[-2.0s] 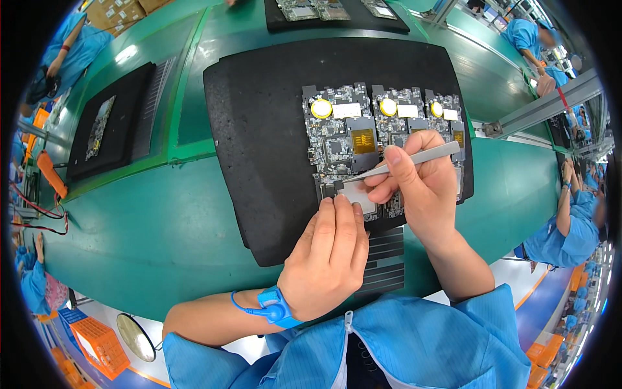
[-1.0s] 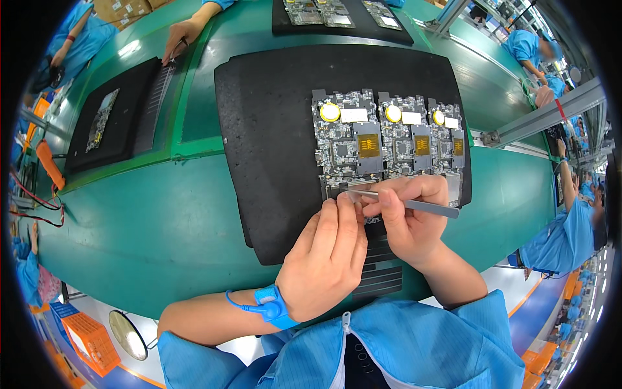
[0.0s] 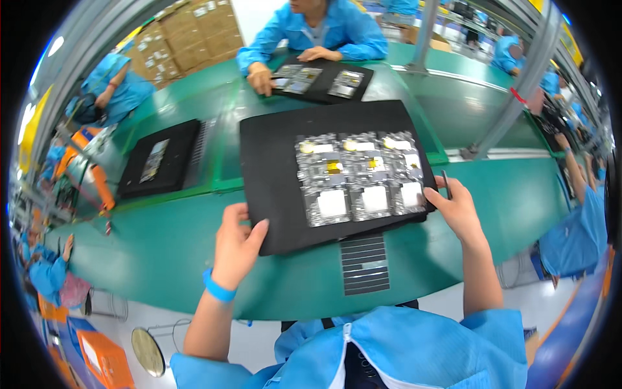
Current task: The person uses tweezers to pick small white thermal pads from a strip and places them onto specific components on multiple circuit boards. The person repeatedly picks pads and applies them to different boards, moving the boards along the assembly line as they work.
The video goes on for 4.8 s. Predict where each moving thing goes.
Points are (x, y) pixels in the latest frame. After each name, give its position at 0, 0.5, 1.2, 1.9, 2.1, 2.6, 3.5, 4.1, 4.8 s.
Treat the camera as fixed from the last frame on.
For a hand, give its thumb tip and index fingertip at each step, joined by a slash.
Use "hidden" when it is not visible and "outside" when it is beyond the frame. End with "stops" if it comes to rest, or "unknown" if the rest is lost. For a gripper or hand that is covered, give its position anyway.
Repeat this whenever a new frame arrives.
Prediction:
metal tweezers: (446, 185) hidden hidden (399, 193) (344, 198) (320, 209) (316, 209) (323, 188) (319, 130)
black foam tray with three circuit boards: (335, 173) (355, 167) (423, 186) (432, 167) stops
small dark adhesive pad: hidden hidden hidden hidden hidden hidden hidden (300, 208) (301, 154)
left hand: (269, 224)/(255, 203) (283, 200)/(271, 177) (381, 215)/(384, 192) (302, 250)/(315, 233) (304, 246)/(312, 227) (286, 246)/(288, 231) unknown
right hand: (432, 192)/(439, 181) (445, 178)/(440, 169) (473, 198)/(477, 191) (412, 174)/(400, 188) (341, 190)/(344, 196) (310, 206)/(318, 211) (308, 205)/(316, 209) (320, 184)/(327, 184) (313, 123)/(319, 129)

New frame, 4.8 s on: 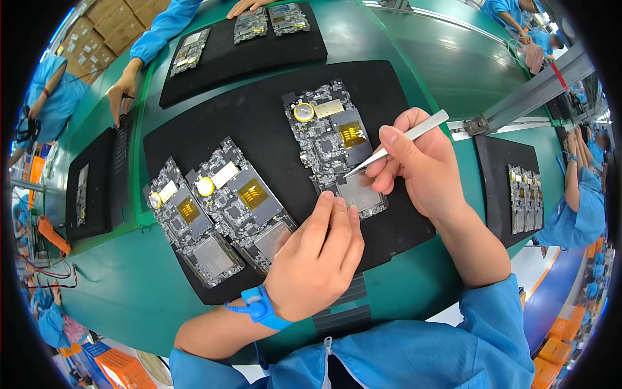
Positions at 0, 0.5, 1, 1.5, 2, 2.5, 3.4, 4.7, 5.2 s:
metal tweezers: (398, 143) (395, 144) (395, 144) (396, 144) (399, 146) (405, 179) (380, 299) (333, 206) (307, 188)
small dark adhesive pad: (341, 181) (342, 182) (341, 182) (342, 182) hidden hidden (346, 160) hidden hidden
small dark adhesive pad: hidden hidden hidden hidden hidden hidden hidden (286, 245) (281, 234)
left hand: (337, 238)/(350, 214) (340, 241)/(351, 216) (344, 234)/(352, 216) (342, 239)/(351, 217) (343, 237)/(353, 215) (344, 241)/(351, 210) (322, 336)/(316, 325) (295, 290)/(290, 271) (289, 278)/(288, 259)
right hand: (388, 125)/(393, 134) (383, 131)/(389, 135) (384, 129)/(390, 138) (384, 129)/(389, 136) (381, 142)/(390, 144) (379, 175)/(390, 171) (363, 298)/(375, 294) (324, 201)/(333, 195) (287, 181)/(304, 181)

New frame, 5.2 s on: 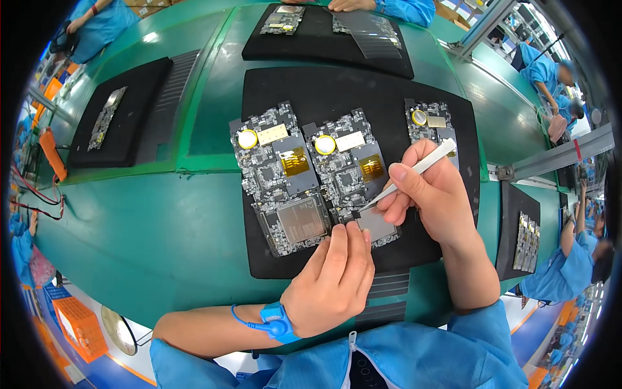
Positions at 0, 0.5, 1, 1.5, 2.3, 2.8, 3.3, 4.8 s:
metal tweezers: (408, 176) (409, 176) (408, 175) (416, 187) (416, 221) (419, 213) (445, 280) (352, 170)
left hand: (353, 259)/(361, 239) (353, 259)/(360, 239) (353, 257)/(359, 241) (350, 256)/(359, 241) (351, 259)/(359, 239) (352, 255)/(359, 240) (344, 316)/(356, 301) (327, 263)/(314, 227)
right hand: (397, 164)/(403, 170) (396, 164)/(401, 171) (395, 164)/(401, 168) (405, 180)/(411, 179) (388, 218)/(404, 212) (397, 210)/(411, 206) (433, 275)/(446, 264) (339, 159)/(348, 157)

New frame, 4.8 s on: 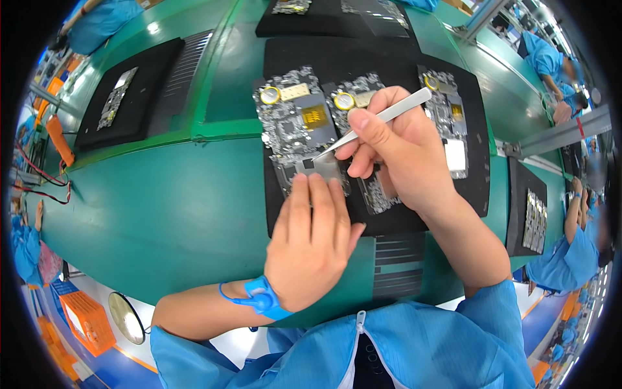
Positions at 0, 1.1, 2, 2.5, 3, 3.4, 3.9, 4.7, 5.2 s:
metal tweezers: (374, 124) (356, 121) (359, 133) (363, 150) (361, 152) (515, 185) hidden hidden (486, 262)
black foam tray with three circuit boards: (374, 136) (374, 136) (374, 136) (374, 136) (374, 136) (374, 136) (392, 137) (523, 212) (525, 210)
left hand: (347, 225)/(336, 184) (351, 225)/(337, 187) (344, 228)/(342, 180) (346, 230)/(332, 183) (342, 228)/(331, 184) (318, 221)/(310, 178) (253, 203)/(243, 174) (499, 244)/(503, 218) (374, 298)/(391, 283)
right hand: (363, 111)/(369, 114) (339, 109)/(352, 111) (332, 134)/(349, 131) (338, 149)/(356, 142) (339, 147)/(357, 139) (515, 167)/(505, 156) (474, 193)/(482, 176) (544, 245)/(547, 244) (499, 250)/(482, 261)

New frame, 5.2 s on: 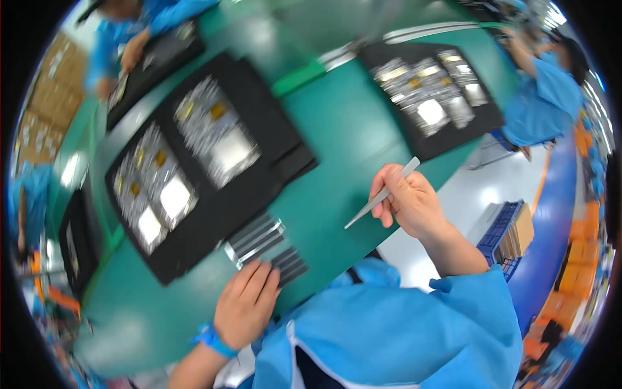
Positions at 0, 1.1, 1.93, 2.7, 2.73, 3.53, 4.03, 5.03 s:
metal tweezers: (383, 194) (331, 222) (247, 104) (255, 104) (256, 103) (261, 101) (266, 98) (291, 126)
small dark adhesive pad: hidden hidden (213, 150) (219, 151) (219, 151) (226, 146) (231, 142) (241, 133)
left hand: (275, 293)/(276, 275) (288, 285)/(298, 263) (253, 205)/(241, 168) (259, 203)/(248, 172) (259, 203)/(249, 172) (260, 194)/(251, 169) (262, 191)/(255, 165) (280, 192)/(265, 154)
right hand: (389, 169)/(379, 194) (314, 225)/(326, 224) (233, 95)/(243, 95) (239, 100)/(250, 98) (239, 100)/(250, 98) (246, 95)/(256, 95) (249, 96)/(259, 94) (265, 136)/(271, 126)

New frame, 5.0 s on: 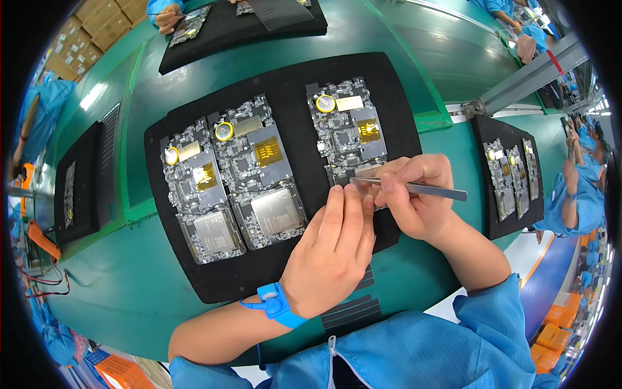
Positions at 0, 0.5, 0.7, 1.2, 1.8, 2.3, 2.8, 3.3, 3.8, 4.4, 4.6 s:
metal tweezers: (410, 188) (438, 177) (437, 249) (422, 283) (435, 283) (274, 190) (226, 210) (235, 207) (245, 203) (245, 246) (251, 234)
small dark adhesive pad: hidden hidden hidden hidden (385, 298) (229, 218) (198, 232) (204, 229) stops
left hand: (360, 240)/(366, 200) (361, 239)/(368, 202) (349, 318)/(358, 305) (347, 325)/(355, 310) (353, 325)/(362, 309) (260, 273)/(249, 243) (217, 284)/(208, 261) (221, 283)/(215, 261) (227, 281)/(221, 259) (239, 279)/(227, 249) (238, 281)/(230, 253)
right hand: (377, 184)/(387, 175) (414, 172)/(433, 157) (429, 247)/(439, 235) (408, 283)/(421, 277) (432, 278)/(442, 272) (255, 179)/(275, 173) (213, 202)/(227, 197) unknown

